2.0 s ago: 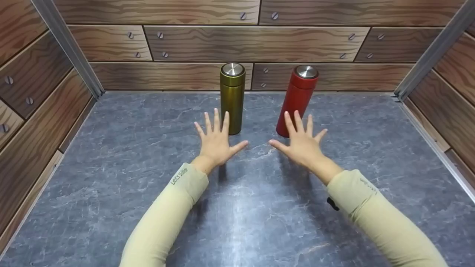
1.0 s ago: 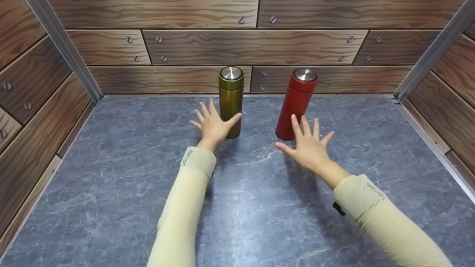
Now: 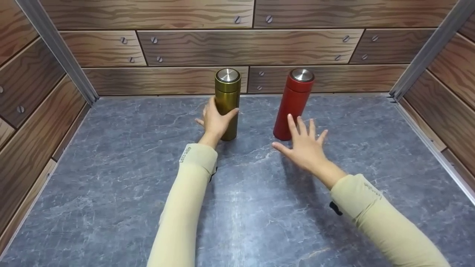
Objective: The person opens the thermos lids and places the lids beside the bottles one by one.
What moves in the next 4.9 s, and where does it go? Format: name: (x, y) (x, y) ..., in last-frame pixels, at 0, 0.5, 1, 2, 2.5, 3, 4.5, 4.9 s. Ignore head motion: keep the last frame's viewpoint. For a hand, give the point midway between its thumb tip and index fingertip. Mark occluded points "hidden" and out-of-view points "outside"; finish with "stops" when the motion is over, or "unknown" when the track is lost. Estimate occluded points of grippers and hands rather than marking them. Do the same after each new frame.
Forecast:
gold thermos bottle: (228, 112) (227, 118) (223, 131) (221, 134) (224, 138) stops
gold thermos lid: (228, 79) (239, 86) (253, 105) (259, 119) (261, 122) stops
left hand: (235, 107) (238, 114) (242, 129) (241, 134) (243, 137) stops
right hand: (287, 132) (284, 125) (287, 115) (265, 119) (266, 120) (270, 124) stops

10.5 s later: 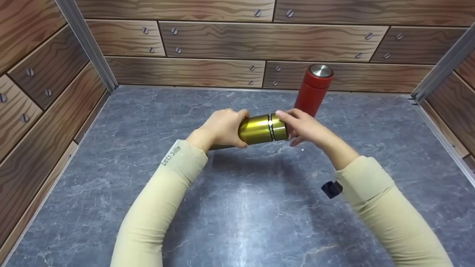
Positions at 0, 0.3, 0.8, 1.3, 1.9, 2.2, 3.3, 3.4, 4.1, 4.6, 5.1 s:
gold thermos bottle: (237, 132) (236, 131) (236, 132) (237, 132) (238, 128) (236, 127) (237, 107) stops
gold thermos lid: (280, 127) (280, 126) (280, 127) (281, 127) (289, 123) (294, 122) (294, 132) (295, 133) (297, 135) (292, 138) (273, 146)
right hand: (284, 121) (284, 122) (282, 126) (284, 126) (290, 129) (295, 128) (296, 137) (296, 137) (299, 138) (295, 141) (278, 149)

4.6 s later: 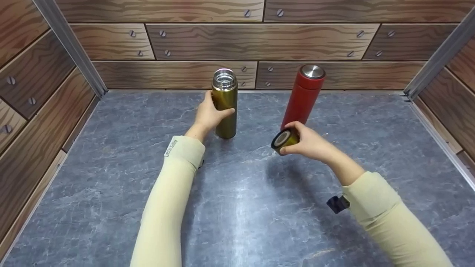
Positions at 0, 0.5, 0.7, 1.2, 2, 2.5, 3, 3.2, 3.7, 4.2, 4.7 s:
gold thermos lid: (285, 141) (265, 152) (256, 154) (244, 161) (240, 165) stops
left hand: (233, 105) (225, 104) (223, 105) (216, 108) (212, 112) (213, 121) (225, 129) (232, 130) (257, 130) (281, 118) (291, 109)
right hand: (289, 143) (272, 152) (265, 154) (257, 161) (254, 164) (268, 145) (290, 139) (296, 138) (308, 136) (319, 136) (324, 136)

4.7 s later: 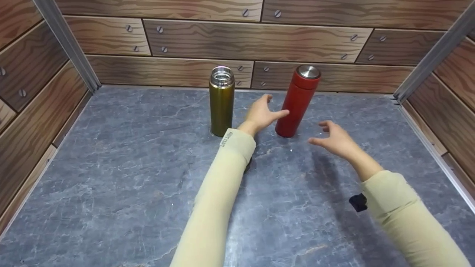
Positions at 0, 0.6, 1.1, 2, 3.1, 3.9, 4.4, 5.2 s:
red thermos bottle: (295, 110) (295, 110) (292, 111) (275, 106) (261, 117) (250, 123) (239, 124) (233, 127)
red thermos lid: (307, 76) (307, 76) (302, 79) (299, 77) (300, 95) (290, 103) (277, 105) (273, 113)
left hand: (286, 108) (299, 103) (301, 105) (289, 102) (280, 116) (269, 121) (258, 124) (253, 127)

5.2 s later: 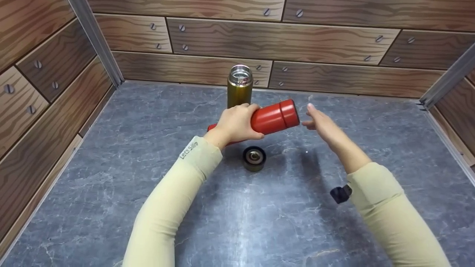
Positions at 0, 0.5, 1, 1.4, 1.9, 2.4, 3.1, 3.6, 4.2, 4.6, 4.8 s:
red thermos lid: (290, 113) (293, 120) (292, 123) (293, 124) (296, 127) (296, 123) stops
right hand: (312, 113) (297, 116) (294, 121) (294, 123) (298, 123) (299, 121) (299, 121) (299, 120) (303, 119) stops

